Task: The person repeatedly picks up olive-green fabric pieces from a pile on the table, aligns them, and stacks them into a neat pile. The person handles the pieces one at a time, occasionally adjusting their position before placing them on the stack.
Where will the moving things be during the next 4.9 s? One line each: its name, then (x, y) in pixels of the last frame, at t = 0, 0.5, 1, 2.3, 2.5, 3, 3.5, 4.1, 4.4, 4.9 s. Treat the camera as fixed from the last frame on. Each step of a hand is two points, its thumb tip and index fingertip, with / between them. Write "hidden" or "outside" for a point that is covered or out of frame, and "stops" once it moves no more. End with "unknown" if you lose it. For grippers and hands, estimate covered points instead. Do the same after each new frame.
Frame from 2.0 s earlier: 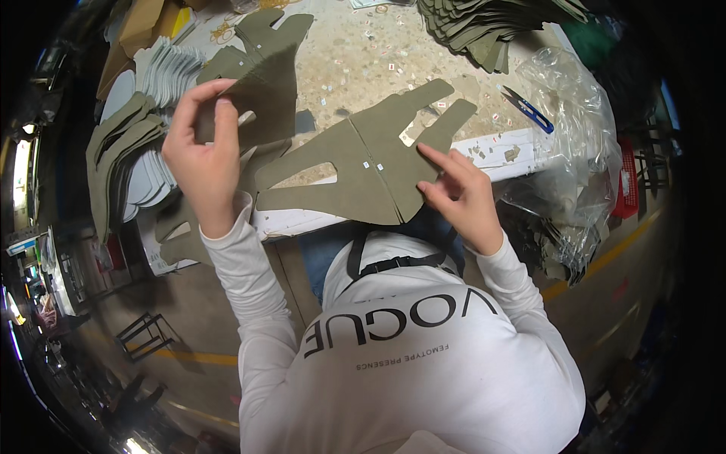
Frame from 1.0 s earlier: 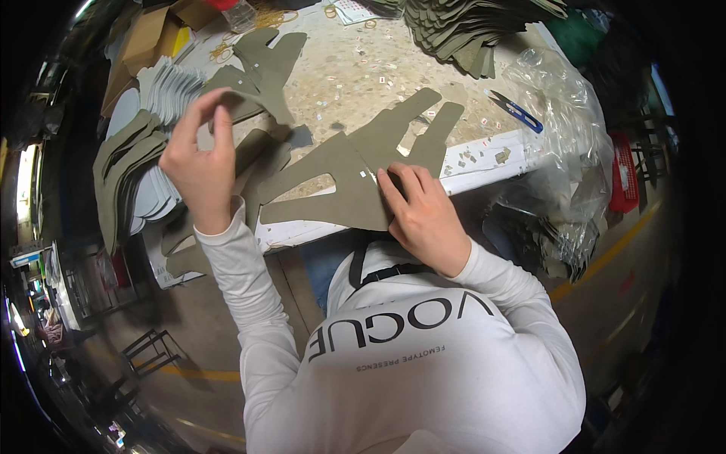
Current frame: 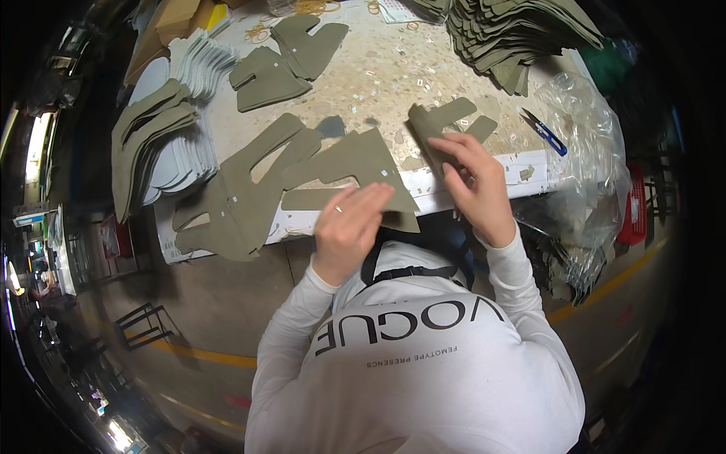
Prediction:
large olive slotted fabric piece: (372, 184) (309, 199) (332, 223) (396, 169) (446, 88) outside hidden hidden hidden hidden
large olive slotted fabric piece: (437, 136) (368, 178) (363, 184) (397, 153) (455, 73) outside hidden hidden hidden hidden
olive fabric cutout: (361, 165) (302, 163) hidden hidden hidden hidden hidden hidden hidden hidden
large olive slotted fabric piece: hidden hidden hidden hidden hidden hidden hidden (213, 211) (208, 204) (342, 172)
left hand: (374, 212)/(387, 192) (312, 227)/(316, 213) (293, 224)/(298, 215) (392, 227)/(396, 209) (384, 200)/(389, 192) (383, 201)/(389, 194) (215, 225)/(216, 218) (259, 211)/(245, 219) (248, 211)/(237, 206) (344, 212)/(319, 170)
right hand: (449, 166)/(436, 145) (412, 177)/(380, 132) (389, 191)/(376, 148) (431, 166)/(401, 143) (479, 83)/(447, 67) (573, 0)/outside outside (474, 126)/(456, 95) (331, 238)/(314, 232) (401, 113)/(344, 124)

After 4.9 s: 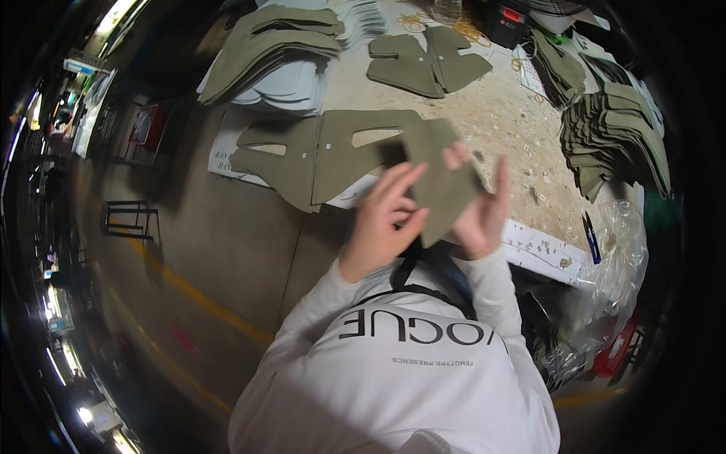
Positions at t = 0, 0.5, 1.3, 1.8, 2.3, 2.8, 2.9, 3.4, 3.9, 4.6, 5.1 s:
large olive slotted fabric piece: (440, 182) (498, 194) (497, 182) (497, 182) (494, 188) (492, 194) (492, 194) (496, 187) (498, 194) (498, 194) (504, 216)
large olive slotted fabric piece: (340, 145) (340, 145) (340, 145) (364, 135) (456, 180) (477, 190) stops
left hand: (420, 215)/(421, 168) (405, 178)/(401, 164) (288, 176)/(280, 170) (418, 158)/(416, 150) (440, 240)/(459, 223) (429, 185)/(435, 161) (401, 145)/(398, 125) (408, 159)/(407, 133) (459, 213)/(468, 170) (387, 181)/(401, 176) (493, 213)/(507, 182)
right hand: (506, 163)/(459, 144) (598, 202)/(585, 175) (504, 217)/(500, 203) (469, 238)/(479, 207) (491, 246)/(489, 220) (479, 258)/(486, 232) (474, 250)/(481, 222) (456, 238)/(464, 207) (460, 258)/(474, 213) (485, 267)/(491, 235) (498, 267)/(503, 245)

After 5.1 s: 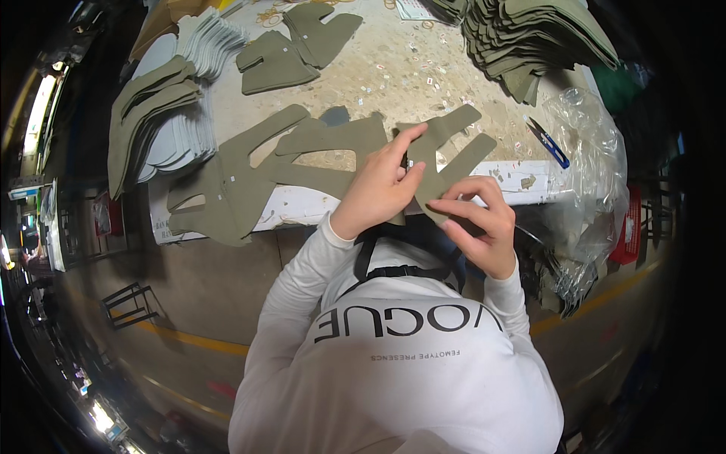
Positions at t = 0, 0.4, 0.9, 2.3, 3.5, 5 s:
large olive slotted fabric piece: (431, 165) (280, 168) (200, 181) (356, 175) (342, 173) (342, 173)
large olive slotted fabric piece: (363, 148) (363, 148) (374, 166) (419, 129) (436, 145) (436, 145)
small olive notched fabric piece: (276, 64) (276, 64) (276, 64) (276, 64) (276, 64) (245, 54)
small olive notched fabric piece: (321, 33) (321, 33) (321, 33) (321, 33) (321, 33) (388, 15)
left hand: (419, 166)/(422, 127) (258, 164)/(236, 116) (173, 183)/(149, 142) (335, 190)/(312, 160) (411, 230)/(429, 203) (245, 46)/(238, 38)
right hand: (446, 221)/(438, 198) (420, 158)/(437, 108) (376, 164)/(394, 104) (432, 154)/(445, 111) (462, 161)/(467, 122) outside

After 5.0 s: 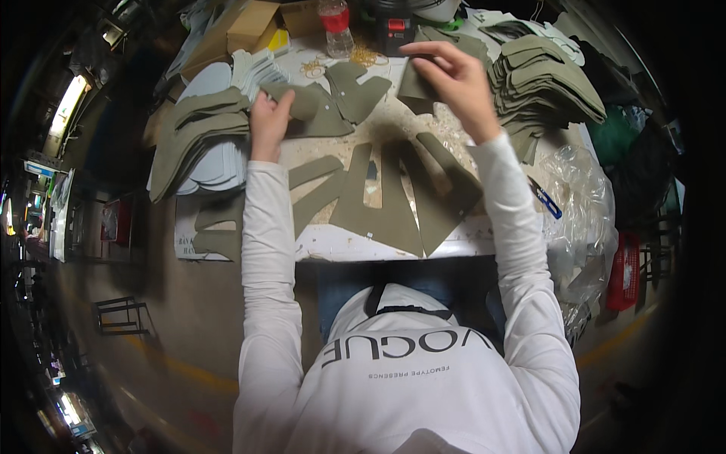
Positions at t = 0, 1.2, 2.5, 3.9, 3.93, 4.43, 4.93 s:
large olive slotted fabric piece: (374, 221) (374, 221) (374, 221) (378, 220) (378, 218) (366, 222) (349, 213)
large olive slotted fabric piece: (445, 204) (445, 204) (445, 204) (447, 207) (447, 205) (485, 207) (490, 209)
small olive notched fabric piece: (292, 100) (226, 239) (387, 215) hidden hidden hidden (325, 168)
small olive notched fabric piece: (420, 87) (397, 224) (423, 207) (466, 180) (466, 179) (487, 183) (491, 183)
left hand: (292, 92)/(285, 83) (202, 246)/(202, 233) (375, 240)/(374, 214) (345, 227)/(329, 212) (348, 227)/(331, 210) (329, 232)/(325, 213) (342, 217)/(333, 173)
right hand: (415, 65)/(402, 52) (414, 232)/(402, 204) (433, 199)/(430, 188) (468, 194)/(484, 175) (465, 197)/(483, 174) (498, 207)/(530, 176) (500, 205)/(511, 176)

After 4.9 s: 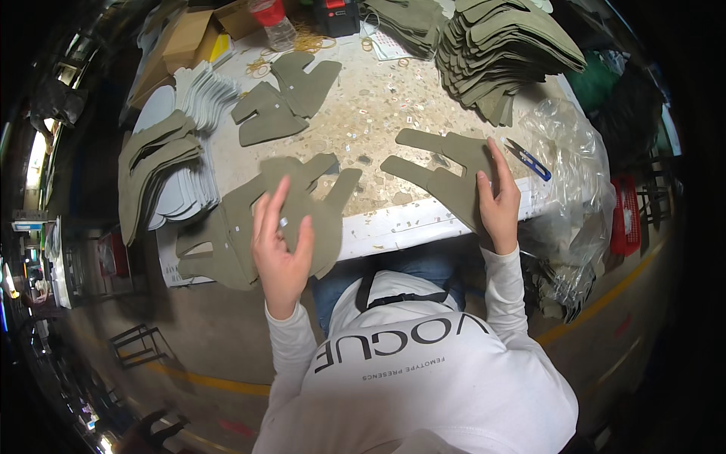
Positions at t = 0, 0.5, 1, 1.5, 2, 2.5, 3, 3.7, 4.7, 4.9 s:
large olive slotted fabric piece: (309, 221) (334, 204) (328, 204) (325, 208) (320, 213) (320, 212) (325, 210) (319, 222) (293, 245) (258, 264)
large olive slotted fabric piece: (467, 185) (470, 189) (470, 189) (466, 194) (469, 186) (467, 186) (469, 186) (486, 160) (392, 215) (394, 201)
small olive notched fabric piece: (284, 173) (338, 160) (327, 167) (327, 168) (324, 172) (327, 169) (330, 170) (321, 180) (294, 200) (243, 224)
small olive notched fabric piece: (467, 153) (465, 154) (467, 154) (469, 157) (472, 154) (473, 154) (472, 153) (479, 105) (387, 178) (424, 183)
left hand: (309, 221)/(289, 178) (320, 205)/(310, 157) (298, 229)/(291, 205) (302, 232)/(297, 202) (315, 242)/(308, 208) (320, 236)/(314, 201) (312, 223)/(302, 210) (303, 226)/(284, 206) (282, 250)/(276, 222) (246, 268)/(233, 230)
right hand: (482, 174)/(488, 142) (484, 181)/(492, 158) (482, 189)/(487, 161) (481, 193)/(491, 163) (492, 184)/(508, 152) (484, 187)/(495, 155) (495, 186)/(503, 158) (507, 135)/(496, 96) (418, 192)/(401, 165) (452, 178)/(444, 154)

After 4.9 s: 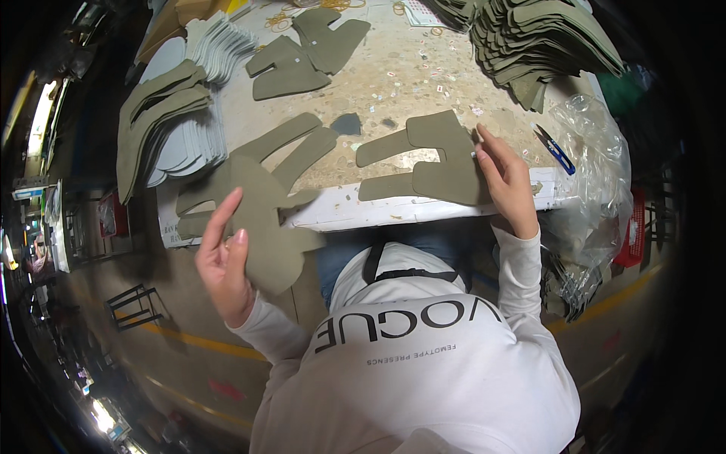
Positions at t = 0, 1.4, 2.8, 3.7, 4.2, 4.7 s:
large olive slotted fabric piece: (267, 227) (356, 185) (337, 180) (321, 174) (135, 113) (143, 130)
large olive slotted fabric piece: (420, 170) (534, 153) (360, 181) (324, 164) (131, 106) (138, 124)
small olive notched fabric piece: (252, 182) (360, 149) hidden hidden hidden hidden
small olive notched fabric piece: (447, 157) (531, 124) hidden hidden hidden hidden
left hand: (251, 230)/(240, 188) (338, 199)/(335, 158) (341, 207)/(331, 207) (313, 175)/(338, 127) (115, 140)/(113, 100) (123, 164)/(106, 149)
right hand: (477, 156)/(471, 130) (554, 148)/(544, 114) (402, 148)/(401, 131) (431, 130)/(425, 122) stops

